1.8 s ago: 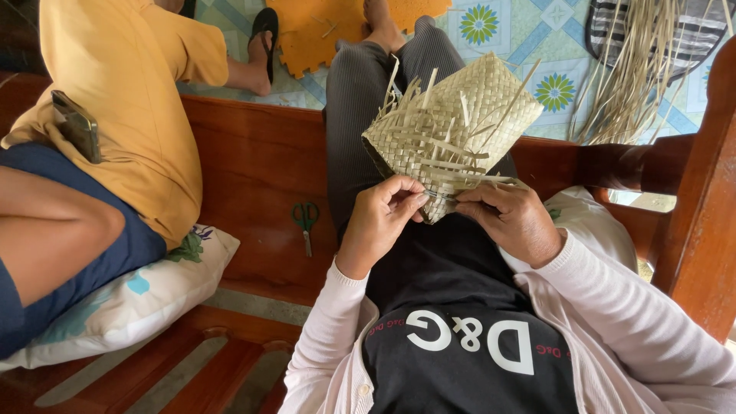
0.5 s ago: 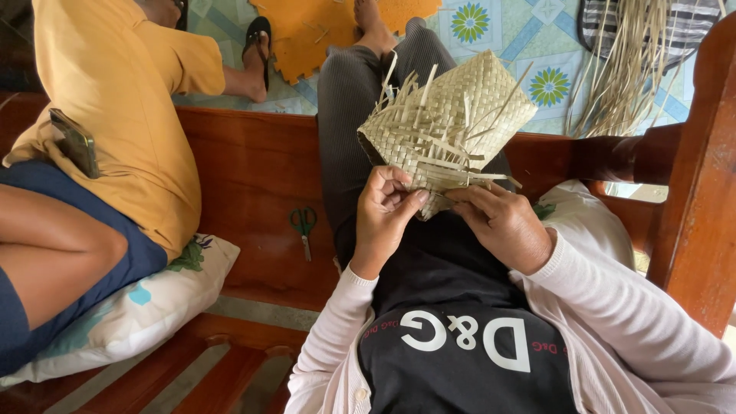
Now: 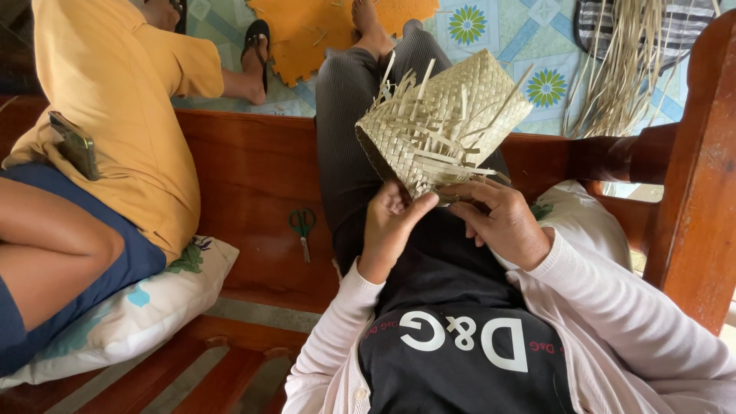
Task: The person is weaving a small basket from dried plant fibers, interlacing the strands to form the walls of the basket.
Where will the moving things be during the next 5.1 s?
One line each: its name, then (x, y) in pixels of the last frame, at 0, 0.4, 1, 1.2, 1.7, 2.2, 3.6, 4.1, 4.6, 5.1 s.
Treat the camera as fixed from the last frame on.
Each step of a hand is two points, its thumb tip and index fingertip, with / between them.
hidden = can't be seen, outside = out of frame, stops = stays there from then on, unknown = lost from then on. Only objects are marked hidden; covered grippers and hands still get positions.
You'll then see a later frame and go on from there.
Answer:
left hand: (433, 191)/(410, 194) (424, 187)/(412, 208) (419, 179)/(417, 202) (417, 178)/(416, 204) (419, 182)/(418, 204) (421, 185)/(417, 211) (432, 193)/(422, 172) (432, 195)/(428, 179) (421, 194)/(420, 192) (421, 188)/(418, 191)
right hand: (453, 205)/(443, 188) (456, 206)/(441, 190) (459, 205)/(434, 188) (458, 210)/(438, 190) (458, 205)/(442, 187) (456, 204)/(448, 192) (453, 198)/(452, 191) (453, 194)/(452, 187) (461, 190)/(454, 183) (455, 193)/(452, 191)

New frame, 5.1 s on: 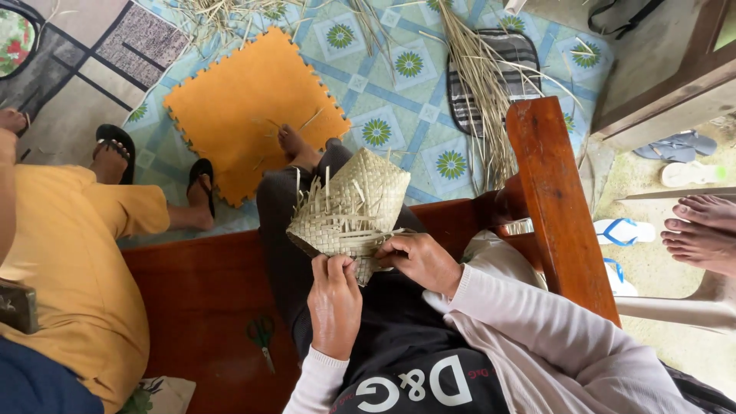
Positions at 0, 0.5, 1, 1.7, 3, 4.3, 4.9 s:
left hand: (350, 263)/(348, 266) (350, 265)/(349, 268) (353, 261)/(345, 254) (347, 262)/(343, 257) (343, 260)/(344, 254) (326, 258)/(339, 253) (347, 267)/(343, 265)

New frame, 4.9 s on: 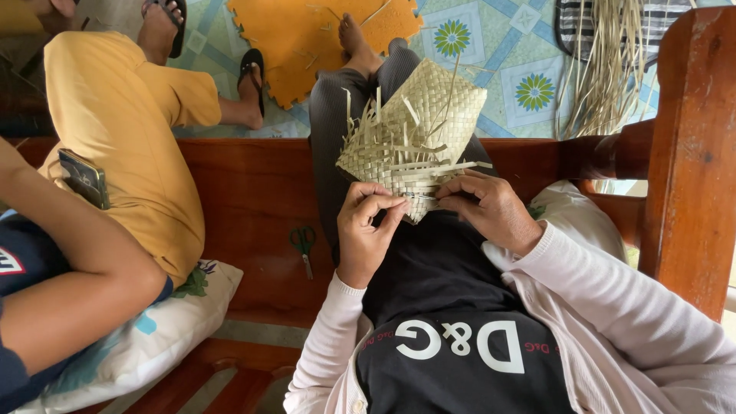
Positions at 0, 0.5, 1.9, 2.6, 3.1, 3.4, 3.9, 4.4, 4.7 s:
slim metal weaving tool: (425, 198) (423, 199) (428, 198) (430, 200) (434, 206) (435, 200) (435, 207) (452, 202) (487, 190)
left hand: (406, 201)/(402, 198) (403, 203)/(401, 200) (404, 197)/(401, 179) (405, 195)/(398, 188) (403, 192)/(392, 186) (402, 191)/(390, 182) (412, 200)/(392, 183) (401, 196)/(381, 177) (398, 194)/(377, 172)
right hand: (440, 200)/(439, 198) (440, 198)/(437, 196) (438, 201)/(439, 194) (440, 198)/(442, 198) (445, 207)/(445, 207) (444, 203)/(444, 200) (445, 209)/(444, 203) (456, 205)/(459, 198) (475, 206)/(485, 199)

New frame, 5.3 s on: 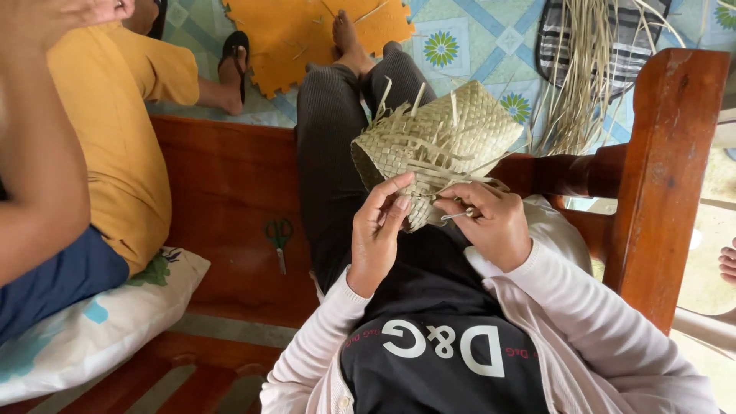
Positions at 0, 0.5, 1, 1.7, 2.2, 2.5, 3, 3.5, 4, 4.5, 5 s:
woven fiber basket: (435, 147) (432, 145) (439, 144) (432, 154) (416, 153) (421, 151) (433, 154) (427, 150) (430, 155) (444, 148) (451, 152)
slim metal weaving tool: (458, 215) (456, 197) (453, 212) (463, 202) (437, 192) (442, 195) (446, 205) (443, 202) (503, 167) (466, 187) (485, 170)
left hand: (406, 194)/(410, 167) (424, 211)/(416, 174) (422, 203)/(413, 174) (430, 210)/(423, 170) (432, 213)/(421, 170) (427, 210)/(415, 170) (418, 199)/(415, 177) (414, 193)/(400, 188) (417, 204)/(406, 182) (419, 208)/(387, 165) (428, 210)/(423, 176)
right hand: (440, 200)/(445, 193) (437, 206)/(439, 203) (430, 209)/(432, 202) (461, 206)/(467, 200) (452, 197)/(453, 198) (443, 200)/(441, 200) (441, 202)/(442, 200) (447, 196)/(442, 198) (469, 166)/(466, 161) (472, 167)/(453, 167) (463, 168)/(466, 140)

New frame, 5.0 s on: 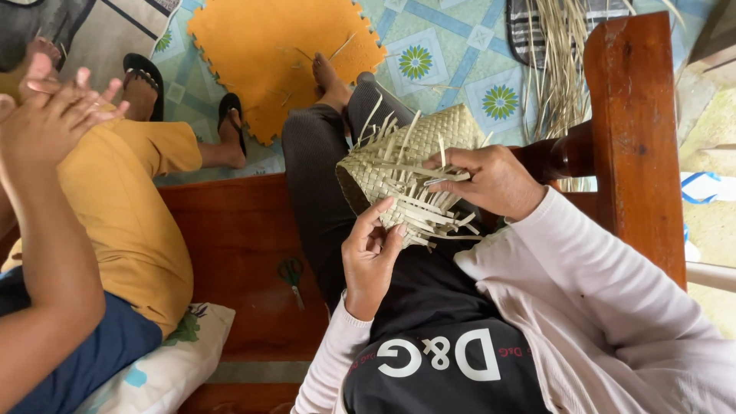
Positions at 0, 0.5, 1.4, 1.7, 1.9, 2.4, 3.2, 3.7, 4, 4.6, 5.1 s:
woven fiber basket: (411, 170) (411, 163) (402, 169) (396, 165) (388, 167) (334, 143) (305, 197) (105, 342) (102, 407) (136, 311) (302, 201)
slim metal weaving tool: (446, 179) (448, 166) (505, 111) (458, 111) (454, 113) (515, 96) (363, 271) hidden hidden hidden (299, 272)
left hand: (403, 228)/(389, 198) (406, 229)/(387, 194) (376, 215)/(345, 173) (361, 211)/(341, 174) (351, 204)/(334, 178) (342, 196)/(341, 193) (316, 206)/(310, 209) (167, 376)/(155, 377) outside (203, 350)/(185, 351) (311, 251)/(312, 253)
right hand: (426, 183)/(422, 156) (423, 185)/(425, 174) (472, 114)/(475, 111) (451, 115)/(458, 103) (439, 121)/(450, 112) (483, 84)/(482, 80) (371, 239)/(363, 235) (308, 251)/(300, 249) (328, 269)/(322, 285) (300, 226)/(296, 224) (361, 70)/(373, 73)

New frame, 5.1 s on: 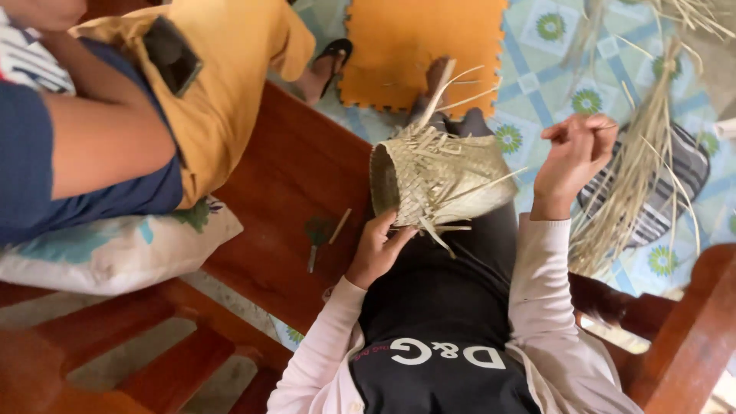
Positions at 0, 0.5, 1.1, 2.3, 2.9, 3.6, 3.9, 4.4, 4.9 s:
woven fiber basket: (440, 181) (448, 184) (432, 191) (432, 193) (433, 192) (432, 189) (428, 190) (432, 192) (433, 184)
left hand: (415, 225)/(410, 227) (420, 229)/(421, 202) (408, 212)/(407, 224) (410, 207)/(413, 205) (402, 205)/(403, 192) (419, 212)/(401, 194) (415, 210)/(400, 194) (415, 207)/(401, 186) (415, 214)/(401, 180)
right hand: (571, 122)/(578, 132) (426, 215)/(421, 211) (421, 219)/(418, 214) (416, 226)/(422, 231) (422, 222)/(423, 218) (420, 225)/(422, 226) (419, 225)/(422, 233) (422, 225)/(428, 233) (425, 217)/(432, 217)

